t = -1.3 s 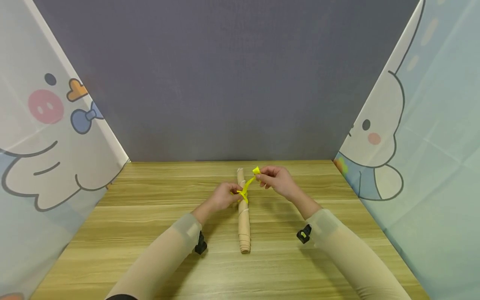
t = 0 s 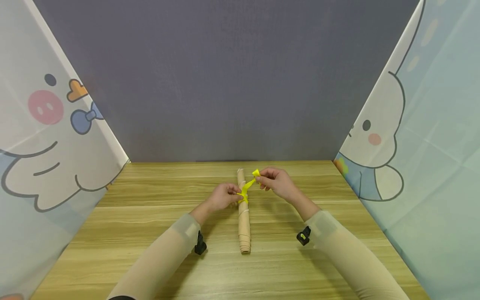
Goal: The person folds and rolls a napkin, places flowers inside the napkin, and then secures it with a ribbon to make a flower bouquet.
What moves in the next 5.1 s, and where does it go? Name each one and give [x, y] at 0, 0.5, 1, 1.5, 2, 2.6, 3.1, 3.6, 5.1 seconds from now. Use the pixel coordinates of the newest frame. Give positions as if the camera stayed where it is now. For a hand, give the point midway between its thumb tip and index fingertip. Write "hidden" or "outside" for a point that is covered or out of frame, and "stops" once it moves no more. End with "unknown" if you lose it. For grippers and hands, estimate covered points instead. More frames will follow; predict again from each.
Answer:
left hand: [241, 199] [241, 196] [243, 201] [243, 200] [240, 200] [243, 205] [242, 201] [238, 198] [218, 203]
right hand: [256, 181] [257, 181] [256, 182] [256, 182] [256, 183] [256, 183] [261, 184] [265, 184] [274, 190]

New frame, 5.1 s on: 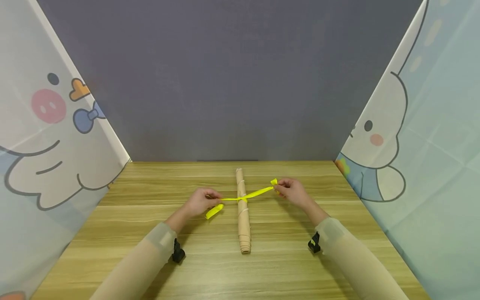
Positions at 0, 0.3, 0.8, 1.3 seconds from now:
right hand: [275, 190] [279, 193] [281, 196] [282, 198]

